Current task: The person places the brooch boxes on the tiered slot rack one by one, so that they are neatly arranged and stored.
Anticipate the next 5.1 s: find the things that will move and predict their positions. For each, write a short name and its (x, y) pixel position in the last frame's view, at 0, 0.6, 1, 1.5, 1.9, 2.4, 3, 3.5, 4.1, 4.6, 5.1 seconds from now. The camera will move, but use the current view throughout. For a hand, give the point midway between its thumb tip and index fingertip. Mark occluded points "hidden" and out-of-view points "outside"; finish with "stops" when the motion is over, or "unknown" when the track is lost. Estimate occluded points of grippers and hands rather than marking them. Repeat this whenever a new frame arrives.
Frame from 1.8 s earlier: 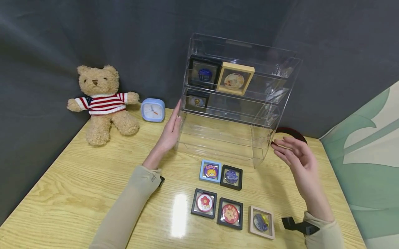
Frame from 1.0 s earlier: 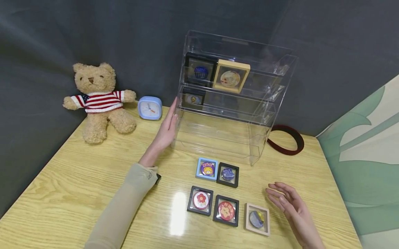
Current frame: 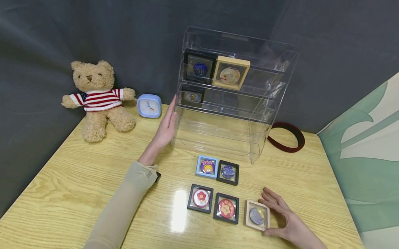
pink brooch box with blue and yellow badge: (257, 216) (259, 208) (261, 206) (264, 198) (260, 181) (252, 154) (237, 113) (230, 98) (221, 93) (215, 100) (215, 101)
right hand: (264, 216) (267, 208) (271, 206) (277, 197) (274, 179) (267, 153) (251, 113) (244, 96) (233, 91) (226, 97) (227, 97)

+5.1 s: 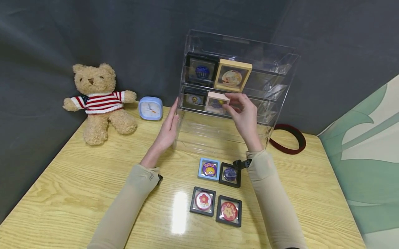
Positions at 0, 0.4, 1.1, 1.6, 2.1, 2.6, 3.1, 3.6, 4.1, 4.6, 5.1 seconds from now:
black brooch box with blue badge: (230, 175) (230, 175) (230, 175) (230, 175) (230, 175) (230, 175) (232, 175) (235, 175) (239, 166) (246, 146) (247, 138)
right hand: (229, 100) (233, 99) (268, 124) (271, 155) (249, 174) (244, 178) (242, 177) (247, 173) (255, 166) (263, 147) (265, 137)

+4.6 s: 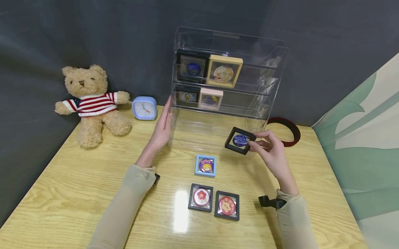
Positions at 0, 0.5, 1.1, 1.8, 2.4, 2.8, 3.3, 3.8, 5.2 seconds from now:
black brooch box with blue badge: (240, 140) (241, 133) (243, 115) (243, 97) (234, 100) stops
right hand: (257, 141) (259, 131) (261, 114) (259, 96) (248, 98) (247, 98) (252, 97) (267, 119) (235, 198)

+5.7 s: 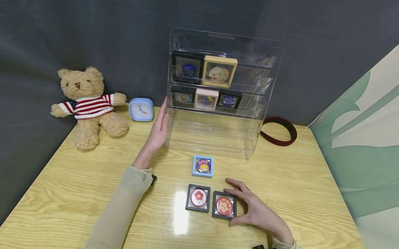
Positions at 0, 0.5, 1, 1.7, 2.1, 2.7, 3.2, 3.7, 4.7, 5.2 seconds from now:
black brooch box with red and gold badge: (224, 205) (227, 191) (230, 187) (249, 158) (255, 136) (262, 105) (259, 95) (255, 95) (248, 104) (248, 104)
right hand: (230, 206) (234, 192) (239, 186) (263, 156) (271, 132) (279, 98) (276, 85) (268, 85) (262, 98) (267, 100)

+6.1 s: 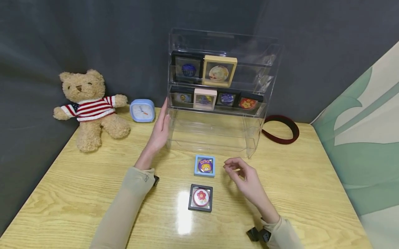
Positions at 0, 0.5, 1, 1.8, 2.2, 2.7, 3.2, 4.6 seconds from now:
black brooch box with red flower on white badge: (201, 197) (201, 197) (201, 198) (202, 192) (204, 185) (213, 163) (206, 134) (190, 116)
right hand: (230, 166) (212, 189) (210, 198) (212, 189) (216, 184) (226, 163) (221, 134) (200, 114)

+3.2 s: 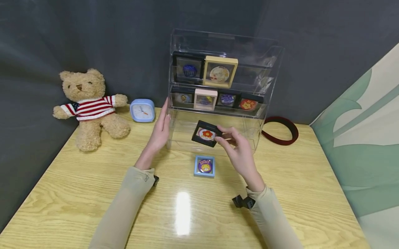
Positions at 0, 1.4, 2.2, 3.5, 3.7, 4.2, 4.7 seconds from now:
black brooch box with red flower on white badge: (206, 134) (190, 116) (182, 121) stops
right hand: (221, 134) (201, 115) (194, 120) (232, 141) (228, 145) (220, 156) (216, 166)

